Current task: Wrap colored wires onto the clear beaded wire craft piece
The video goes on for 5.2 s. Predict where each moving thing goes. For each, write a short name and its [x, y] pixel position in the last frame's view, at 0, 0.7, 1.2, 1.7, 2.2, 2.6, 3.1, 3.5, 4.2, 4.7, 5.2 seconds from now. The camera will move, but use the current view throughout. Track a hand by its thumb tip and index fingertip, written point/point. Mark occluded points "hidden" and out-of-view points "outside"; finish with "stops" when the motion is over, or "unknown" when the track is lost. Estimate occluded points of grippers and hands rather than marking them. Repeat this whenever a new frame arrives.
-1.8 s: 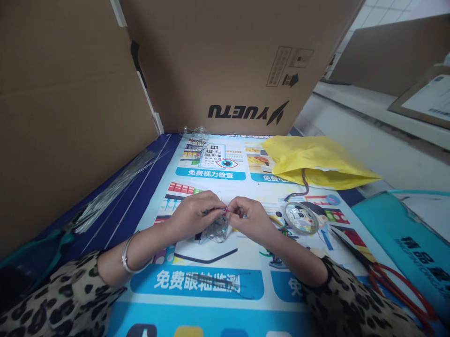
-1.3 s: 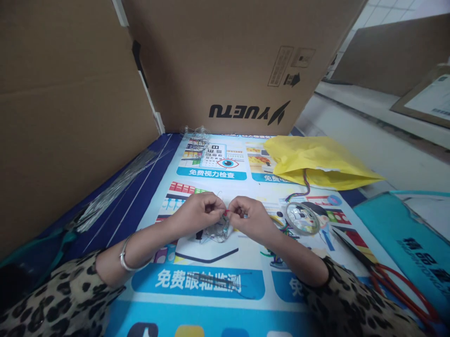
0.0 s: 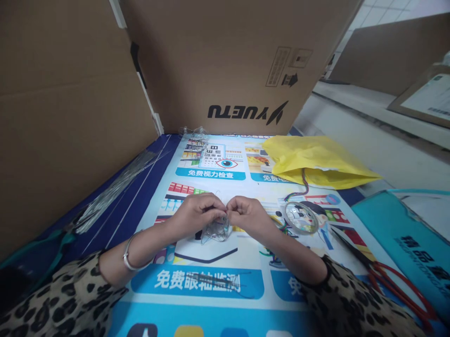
clear beaded wire craft piece: [217, 228] [220, 225] [221, 212] [218, 209] stops
left hand: [223, 211]/[225, 214] [217, 197]/[215, 204] [217, 196]/[215, 200] [216, 195]/[213, 198] [202, 183]/[201, 191] [201, 192]/[199, 199] [207, 205]/[208, 209] [221, 218]/[223, 218] [274, 291]/[283, 267] [275, 291]/[282, 267] [281, 264]/[272, 262]
right hand: [227, 216]/[229, 216] [231, 219]/[231, 222] [249, 208]/[245, 214] [276, 228]/[277, 234] [275, 224]/[277, 233] [279, 225]/[281, 234] [295, 241]/[297, 251] [302, 251]/[300, 255] [316, 257]/[316, 261] [320, 251]/[320, 256] [322, 245]/[320, 250]

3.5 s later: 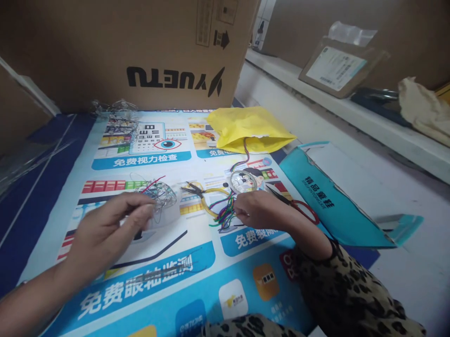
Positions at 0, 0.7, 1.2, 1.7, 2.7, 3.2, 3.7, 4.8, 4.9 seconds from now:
short yellow wire: hidden hidden [246, 206] [245, 202] [188, 227] [174, 225] [170, 217] [166, 213] [165, 214]
left hand: [151, 209]/[156, 208] [223, 254]/[230, 231] [224, 254]/[230, 231] [221, 232]/[214, 233] [187, 226]/[185, 249] [153, 218]/[158, 233] [147, 211]/[158, 206] [160, 215]/[165, 201] [161, 216]/[165, 201]
right hand: [244, 212]/[243, 215] [254, 213]/[254, 216] [256, 207]/[257, 211] [254, 202]/[252, 208] [191, 230]/[181, 227] [181, 222]/[176, 229] [171, 220]/[169, 226] [170, 208]/[165, 215] [169, 209]/[162, 216]

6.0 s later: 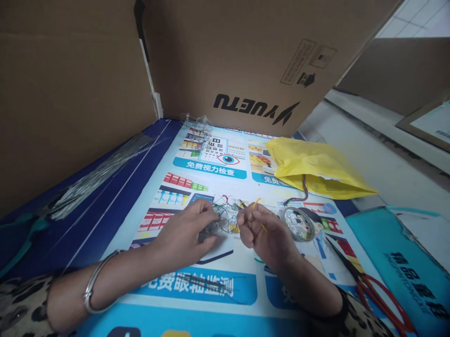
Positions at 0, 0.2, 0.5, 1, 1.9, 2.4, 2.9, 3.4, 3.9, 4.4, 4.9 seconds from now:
clear beaded wire craft piece: [224, 214] [226, 218] [227, 216] [227, 213] [228, 208] [231, 204] [229, 202] stops
short yellow wire: [258, 212] [259, 213] [258, 215] [258, 235] [259, 233] [260, 232] [259, 230] stops
left hand: [215, 234]/[220, 222] [223, 250]/[219, 227] [213, 237]/[214, 236] [208, 222]/[208, 227] [203, 203]/[202, 208] [209, 193]/[202, 201] [210, 184]/[204, 191] [207, 184]/[205, 185] [207, 198]/[213, 190] [205, 199]/[215, 195] [206, 198]/[211, 193]
right hand: [254, 212]/[251, 220] [254, 212]/[254, 220] [251, 213]/[255, 223] [247, 214]/[250, 224] [252, 205]/[250, 216] [258, 201]/[256, 211] [257, 202]/[257, 213] [260, 204]/[256, 213] [260, 204]/[256, 213] [257, 209]/[253, 218] [257, 210]/[252, 220]

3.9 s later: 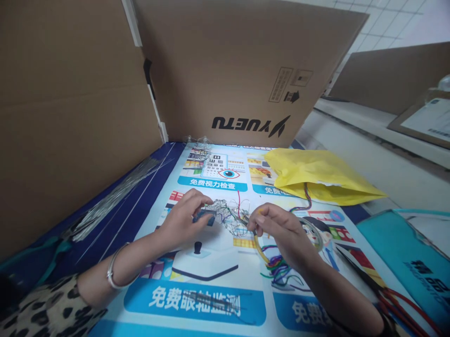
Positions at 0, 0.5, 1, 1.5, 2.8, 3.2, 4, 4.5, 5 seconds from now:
short yellow wire: [257, 237] [256, 239] [256, 238] [256, 240] [247, 219] [256, 238] [250, 242] [253, 242] [239, 251]
left hand: [207, 213]/[212, 205] [206, 214]/[215, 210] [207, 212]/[212, 208] [214, 218]/[206, 216] [207, 210]/[209, 208] [206, 212]/[209, 206] [216, 217]/[215, 199] [215, 219]/[220, 219] [222, 232]/[224, 227]
right hand: [255, 215]/[253, 224] [253, 219]/[250, 229] [252, 220]/[249, 231] [250, 224]/[248, 237] [252, 233]/[243, 236] [257, 225]/[252, 231] [244, 242]/[237, 245] [246, 238]/[239, 242] [247, 246]/[237, 247]

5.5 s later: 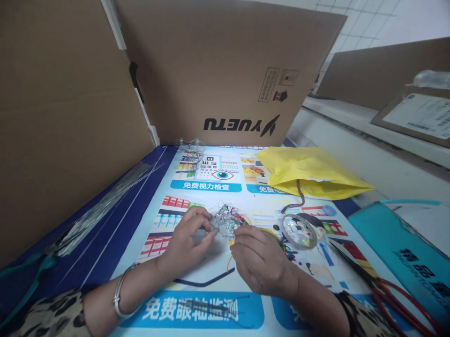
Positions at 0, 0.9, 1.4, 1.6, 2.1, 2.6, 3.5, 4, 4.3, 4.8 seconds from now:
short yellow wire: [230, 257] [232, 254] [237, 249] [236, 249] [236, 252] [237, 252] [241, 248] stops
left hand: [211, 230]/[210, 234] [209, 228]/[207, 233] [209, 244]/[213, 247] [208, 252]/[214, 249] [204, 252]/[210, 253] [202, 252]/[208, 254] [201, 250]/[204, 238] [201, 258]/[210, 243] [201, 258]/[213, 248] [202, 265]/[218, 259]
right hand: [239, 256]/[231, 256] [241, 251]/[234, 250] [245, 248]/[236, 248] stops

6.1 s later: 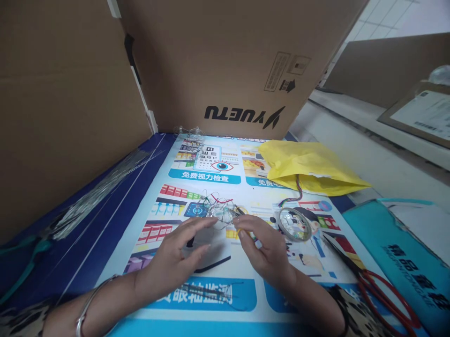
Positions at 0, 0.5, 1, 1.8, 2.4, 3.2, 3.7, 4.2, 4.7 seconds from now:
clear beaded wire craft piece: [222, 211] [221, 216] [221, 219] [223, 218] [224, 220] [226, 222] [224, 221] [222, 225] [221, 226]
short yellow wire: [239, 230] [217, 256] [214, 262] [224, 232] [230, 213] [230, 218] [231, 215] stops
left hand: [206, 243]/[218, 221] [216, 235]/[217, 224] [214, 227]/[210, 226] [220, 215]/[215, 216] [222, 211]/[217, 212] [225, 212]/[220, 212] [224, 215]/[222, 209] stops
right hand: [244, 231]/[234, 230] [228, 252]/[216, 249] [227, 257]/[216, 251] [243, 223]/[235, 223] [244, 218]/[236, 218] [233, 214]/[225, 215] [231, 213]/[224, 216] [229, 212]/[223, 210] [227, 215]/[221, 214]

